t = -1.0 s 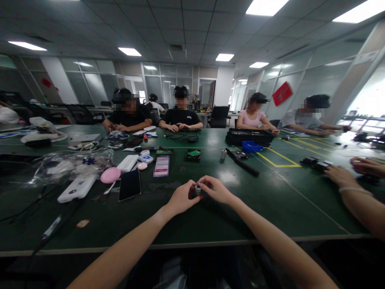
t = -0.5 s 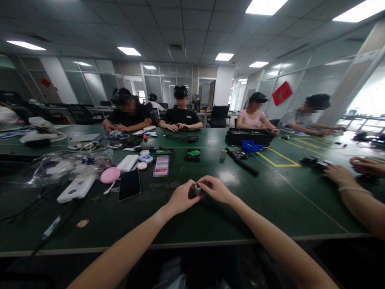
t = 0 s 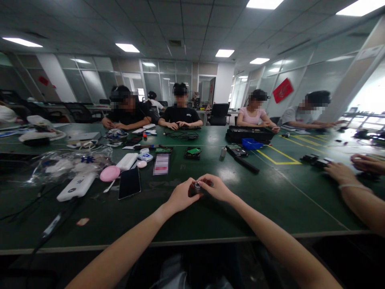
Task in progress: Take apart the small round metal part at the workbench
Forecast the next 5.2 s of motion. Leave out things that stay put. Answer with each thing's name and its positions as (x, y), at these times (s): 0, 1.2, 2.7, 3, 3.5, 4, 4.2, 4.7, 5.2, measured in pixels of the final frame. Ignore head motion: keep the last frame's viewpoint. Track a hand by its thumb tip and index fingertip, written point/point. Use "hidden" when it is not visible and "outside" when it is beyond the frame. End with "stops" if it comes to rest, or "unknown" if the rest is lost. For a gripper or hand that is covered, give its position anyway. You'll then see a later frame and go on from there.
right hand: (200, 183)/(197, 183) (206, 180)/(205, 180) (202, 181)/(201, 180) (202, 182)/(199, 181) (201, 184)/(196, 181) (200, 185)/(197, 184) (200, 185)/(197, 185) (200, 185)/(197, 183) (201, 180)/(198, 180)

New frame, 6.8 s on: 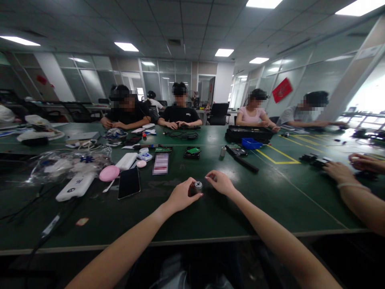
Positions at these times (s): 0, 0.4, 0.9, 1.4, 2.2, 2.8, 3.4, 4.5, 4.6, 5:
right hand: (207, 178)/(207, 178) (200, 182)/(199, 182) stops

